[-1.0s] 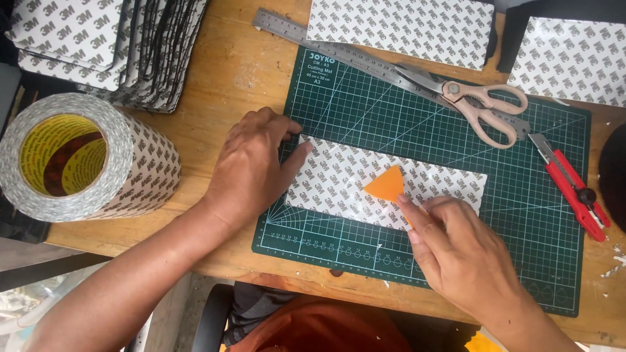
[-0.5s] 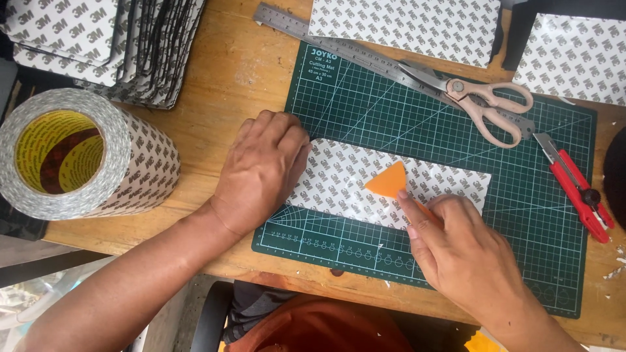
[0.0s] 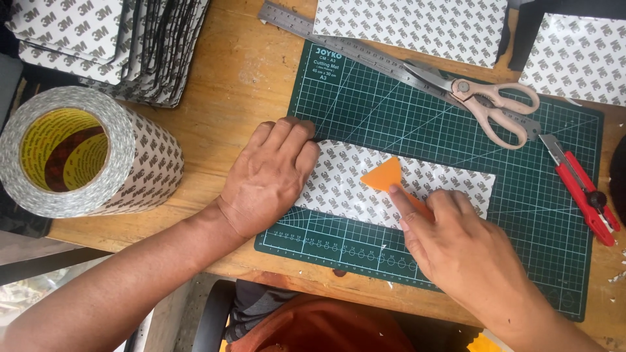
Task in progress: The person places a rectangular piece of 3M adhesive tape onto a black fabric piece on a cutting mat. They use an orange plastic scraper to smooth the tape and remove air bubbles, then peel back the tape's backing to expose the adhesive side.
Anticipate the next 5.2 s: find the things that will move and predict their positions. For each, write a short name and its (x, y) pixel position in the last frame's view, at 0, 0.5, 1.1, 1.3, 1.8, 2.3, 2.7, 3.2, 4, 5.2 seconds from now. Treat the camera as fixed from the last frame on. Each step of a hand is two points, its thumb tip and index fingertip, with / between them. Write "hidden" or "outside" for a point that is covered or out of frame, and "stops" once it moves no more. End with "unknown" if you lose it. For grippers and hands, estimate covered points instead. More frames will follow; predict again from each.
orange plastic scraper: (393, 185) (389, 180) (389, 180) (389, 181) (391, 182) (391, 184) (392, 185) (393, 186) (393, 194) (376, 186)
left hand: (296, 148)/(308, 151) (296, 150)/(306, 149) (302, 152)/(315, 155) (305, 157)/(314, 161) (295, 148)/(312, 155) (290, 163)/(300, 168) (293, 159)/(303, 172) (296, 161)/(304, 171) (294, 172)/(301, 176) (288, 160)/(287, 161)
right hand: (406, 232)/(395, 187) (401, 227)/(390, 184) (402, 228)/(390, 184) (404, 229)/(390, 185) (405, 229)/(392, 186) (406, 231)/(391, 187) (405, 234)/(393, 190) (406, 233)/(394, 190) (408, 241)/(395, 196) (404, 242)/(376, 193)

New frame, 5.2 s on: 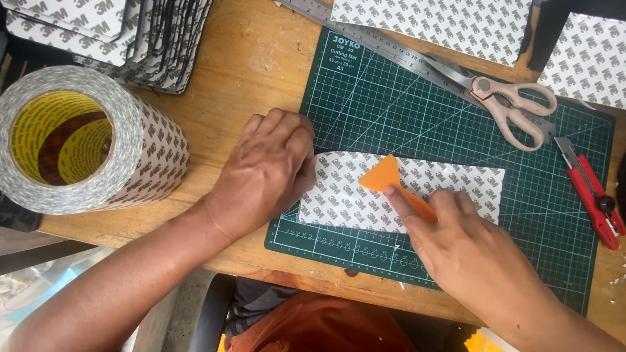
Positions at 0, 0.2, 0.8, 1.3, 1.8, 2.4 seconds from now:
orange plastic scraper: (391, 185) (382, 174) (365, 159) (417, 207) (427, 158) (496, 164)
left hand: (305, 156)/(305, 156) (306, 161)/(300, 157) (300, 165)/(309, 141) (367, 229)/(378, 186) (367, 229)/(370, 199) (371, 226)/(378, 196)
right hand: (418, 243)/(392, 192) (413, 226)/(379, 177) (437, 201)/(365, 163) (426, 265)/(422, 214) (429, 204)/(427, 159) (485, 198)/(497, 160)

